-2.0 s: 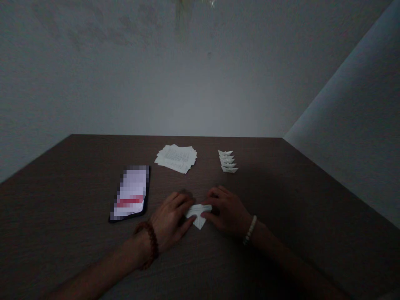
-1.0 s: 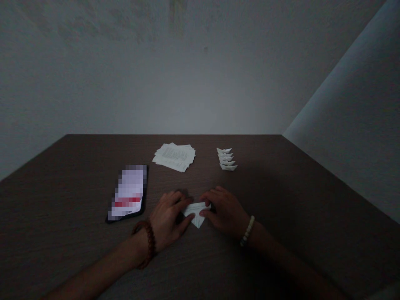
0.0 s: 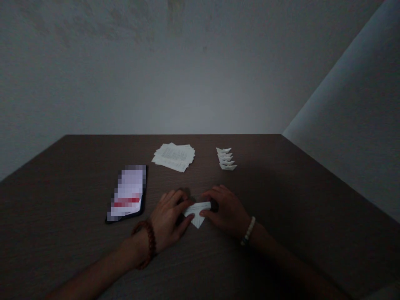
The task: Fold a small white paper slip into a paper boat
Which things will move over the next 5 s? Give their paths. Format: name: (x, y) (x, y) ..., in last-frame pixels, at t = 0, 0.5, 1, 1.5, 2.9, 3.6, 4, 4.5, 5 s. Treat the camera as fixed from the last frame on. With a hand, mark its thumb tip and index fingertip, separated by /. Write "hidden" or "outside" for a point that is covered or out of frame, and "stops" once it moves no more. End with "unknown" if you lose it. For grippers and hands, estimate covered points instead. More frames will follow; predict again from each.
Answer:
left hand: (191, 215)/(196, 205) (191, 215)/(197, 206) (191, 215)/(196, 205) (190, 215)/(197, 204) (189, 212)/(191, 215) (189, 212)/(192, 211) (189, 212)/(192, 209) (189, 210)/(190, 213) (188, 212)/(190, 215)
right hand: (202, 215)/(202, 199) (202, 215)/(202, 201) (204, 212)/(204, 201) (206, 210)/(202, 202) (198, 213)/(198, 213) (197, 210)/(196, 208) (196, 208)/(196, 206) (197, 209)/(198, 210) (202, 210)/(200, 211)

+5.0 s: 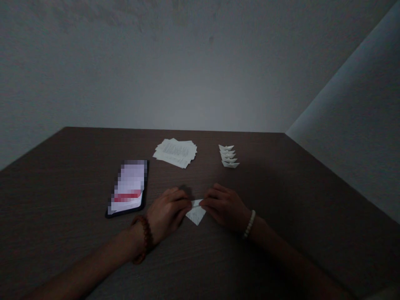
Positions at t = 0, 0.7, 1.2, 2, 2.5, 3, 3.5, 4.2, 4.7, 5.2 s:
small folded white paper slip: (196, 212) (197, 213) (197, 213) (197, 210) (195, 210) (195, 209) (198, 205) (196, 203) (204, 203) (201, 200)
left hand: (190, 208)/(192, 211) (197, 207)/(197, 211) (194, 209)/(196, 214) (191, 215)/(197, 214) (186, 213)/(191, 213) (181, 214)/(185, 216) (183, 225)/(191, 219) (180, 224)/(190, 217) (179, 226)/(189, 219) (183, 225)/(197, 213)
right hand: (203, 207)/(202, 207) (203, 208)/(203, 210) (205, 209)/(204, 210) (203, 214)/(203, 212) (200, 213)/(205, 212) (203, 211)/(207, 210) (205, 207)/(208, 207) (206, 217)/(194, 218) (214, 211)/(202, 215) (210, 219)/(197, 218)

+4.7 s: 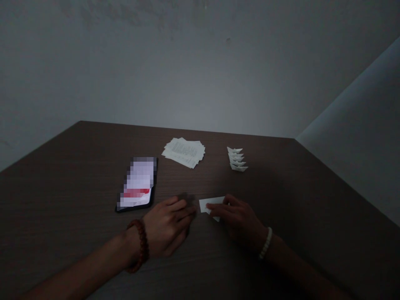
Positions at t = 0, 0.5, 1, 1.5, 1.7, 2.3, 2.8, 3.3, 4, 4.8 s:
small folded white paper slip: (212, 206) (209, 203) (209, 209) (210, 211) (211, 212) (205, 212) (204, 211) (204, 207) (202, 207) (201, 209)
left hand: (187, 227)/(196, 221) (192, 227)/(205, 216) (192, 227)/(202, 217) (192, 227)/(202, 218) (193, 226)/(201, 220) (195, 214)/(197, 214) (196, 213)/(203, 199) (191, 206)/(196, 207) (190, 214)/(193, 218) (191, 216)/(193, 215)
right hand: (221, 215)/(210, 218) (217, 223)/(204, 220) (222, 220)/(210, 213) (238, 224)/(230, 221) (231, 217)/(225, 215) (214, 215)/(214, 208) (213, 214)/(215, 211) (213, 206)/(210, 207) (214, 217)/(213, 215) (211, 215)/(212, 215)

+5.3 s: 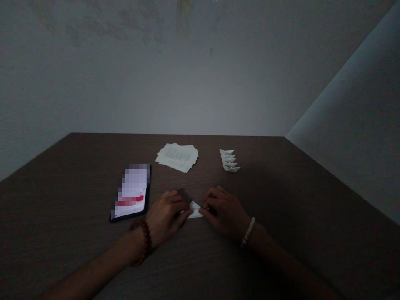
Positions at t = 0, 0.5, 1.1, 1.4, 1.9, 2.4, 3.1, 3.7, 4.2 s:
left hand: (192, 211)/(188, 216) (192, 210)/(189, 215) (190, 210)/(189, 213) (190, 211)/(188, 214) (190, 211)/(189, 213) (190, 209)/(190, 211) (180, 225)/(195, 219) (185, 228)/(202, 219) (176, 231)/(190, 218)
right hand: (202, 211)/(206, 211) (201, 211)/(206, 210) (200, 218)/(197, 220) (199, 218)/(196, 221) (216, 218)/(210, 220) (212, 231)/(200, 223) stops

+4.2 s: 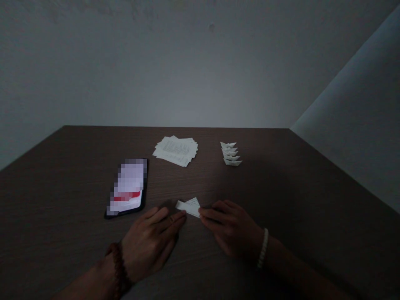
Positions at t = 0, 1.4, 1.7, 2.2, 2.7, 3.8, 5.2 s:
left hand: (174, 232)/(189, 218) (172, 231)/(186, 217) (172, 229)/(181, 218) (173, 231)/(183, 217) (172, 242)/(186, 233) (172, 242)/(182, 236) (181, 216)/(188, 210)
right hand: (214, 231)/(198, 221) (214, 231)/(198, 220) (215, 231)/(199, 221) (214, 231)/(199, 221) (212, 221)/(201, 212) (213, 215)/(207, 205) (204, 209)/(201, 212)

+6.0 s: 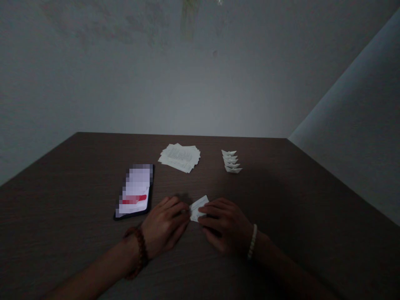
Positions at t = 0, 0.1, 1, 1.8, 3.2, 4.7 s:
left hand: (187, 219)/(193, 219) (187, 220)/(194, 218) (187, 217)/(190, 221) (188, 216)/(189, 220) (178, 223)/(185, 224) (177, 223)/(191, 219)
right hand: (205, 230)/(198, 226) (207, 228)/(201, 224) (202, 229)/(199, 221) (204, 232)/(192, 225) (206, 234)/(191, 222) (206, 235)/(189, 220)

